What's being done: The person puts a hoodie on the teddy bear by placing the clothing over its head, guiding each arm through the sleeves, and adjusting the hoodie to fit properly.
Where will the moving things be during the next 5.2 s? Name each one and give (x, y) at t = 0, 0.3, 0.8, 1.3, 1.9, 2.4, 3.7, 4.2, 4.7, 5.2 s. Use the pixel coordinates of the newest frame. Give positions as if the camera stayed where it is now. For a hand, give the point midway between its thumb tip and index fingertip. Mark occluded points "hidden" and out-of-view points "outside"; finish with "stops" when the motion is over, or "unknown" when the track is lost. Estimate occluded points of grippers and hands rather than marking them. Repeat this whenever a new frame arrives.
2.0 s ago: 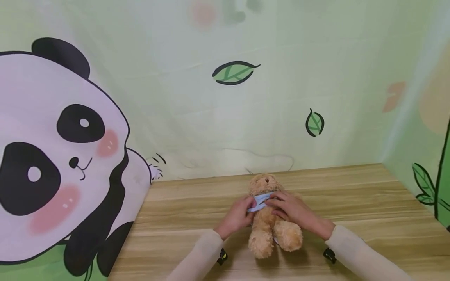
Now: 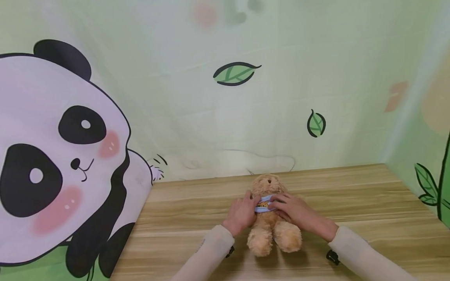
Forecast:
left hand: (252, 200) (251, 201) (250, 201) (253, 203) (237, 203) (243, 199) (240, 203) (243, 199) stops
right hand: (266, 205) (265, 206) (266, 205) (262, 205) (260, 204) (260, 203) (257, 207) (255, 206) (256, 209) (255, 205)

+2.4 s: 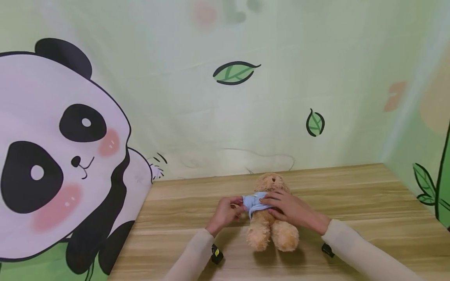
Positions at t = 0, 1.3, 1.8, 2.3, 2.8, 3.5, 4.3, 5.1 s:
light blue toy hoodie: (260, 202) (259, 206) (260, 206) (260, 206) (261, 206) (261, 206) (269, 205) (268, 205)
right hand: (258, 201) (256, 206) (253, 204) (254, 207) (254, 204) (254, 204) (289, 197) (281, 199)

